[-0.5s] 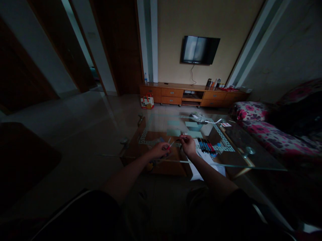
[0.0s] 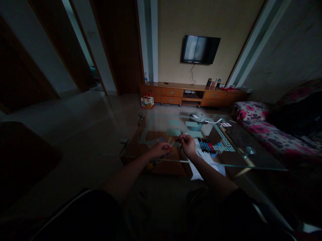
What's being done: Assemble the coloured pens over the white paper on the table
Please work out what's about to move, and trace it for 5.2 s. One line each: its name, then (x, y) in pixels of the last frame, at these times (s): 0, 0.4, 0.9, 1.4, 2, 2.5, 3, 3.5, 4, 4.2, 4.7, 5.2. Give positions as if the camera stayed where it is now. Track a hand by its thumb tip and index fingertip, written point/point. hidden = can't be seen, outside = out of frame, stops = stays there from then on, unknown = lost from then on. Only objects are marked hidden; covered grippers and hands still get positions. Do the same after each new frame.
black pen barrel: (179, 140) (178, 140) (178, 141) (177, 141) (175, 143) (174, 144) (172, 145) (172, 146) (172, 146) (172, 146) hidden hidden
right hand: (181, 138)/(181, 137) (180, 138)/(180, 137) (179, 139)/(179, 137) (179, 140)/(179, 138) (176, 143)/(176, 140) (175, 144)/(175, 141) (174, 145)/(173, 142) (174, 145)/(173, 143) (174, 145)/(172, 144) (173, 145)/(172, 144) (173, 145)/(172, 146) (175, 147)/(171, 143)

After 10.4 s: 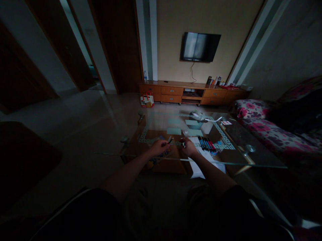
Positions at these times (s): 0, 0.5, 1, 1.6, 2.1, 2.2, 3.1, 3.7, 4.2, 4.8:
right hand: (183, 147)/(179, 142) (181, 140)/(180, 139) (179, 137)/(179, 137) (178, 139)/(177, 139) (178, 139)/(177, 139) (177, 139)/(177, 139) (173, 144)/(173, 140) (179, 139)/(178, 136) (180, 139)/(180, 136) (181, 138)/(181, 136)

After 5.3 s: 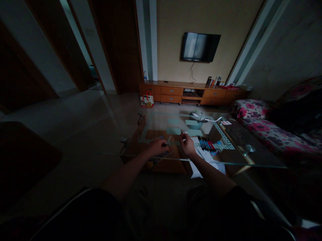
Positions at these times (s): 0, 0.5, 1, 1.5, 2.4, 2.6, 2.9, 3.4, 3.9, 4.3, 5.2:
right hand: (181, 139)/(181, 136) (183, 138)/(183, 135) (186, 141)/(186, 138) (184, 146)/(183, 144) (179, 142)/(179, 142) (176, 144)/(176, 143) (175, 144)/(174, 144) (174, 145)/(173, 144) (173, 145)/(173, 145) (173, 146)/(173, 145) (172, 146)/(173, 150)

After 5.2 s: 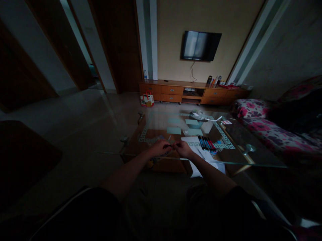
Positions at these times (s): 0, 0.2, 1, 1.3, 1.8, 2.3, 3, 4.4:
red and black pen: (169, 145) (169, 145) (170, 145) (170, 145) (171, 145) (168, 141) (170, 143) (168, 152)
left hand: (171, 148)/(170, 150) (172, 148)/(171, 150) (171, 148)/(169, 150) (171, 147)/(170, 149) (170, 147)/(168, 148) (168, 145)/(166, 146) (173, 140)/(173, 141) (160, 150)/(163, 149)
right hand: (172, 145)/(173, 149) (174, 143)/(174, 150) (173, 145)/(173, 148) (174, 142)/(174, 147) (176, 141)/(176, 147) (190, 138)/(192, 136) (197, 139)/(201, 137) (200, 143)/(207, 141)

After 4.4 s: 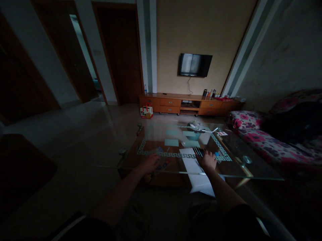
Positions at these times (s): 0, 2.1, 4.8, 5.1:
red and black pen: (166, 165) hidden hidden (130, 143)
bunch of coloured pens: (203, 154) (159, 143) (135, 149) (135, 147)
left hand: (158, 163)/(161, 162) (163, 141)/(164, 144) (128, 148)/(129, 150) (131, 145)/(132, 145)
right hand: (198, 155)/(204, 153) (161, 156)/(160, 152) unknown

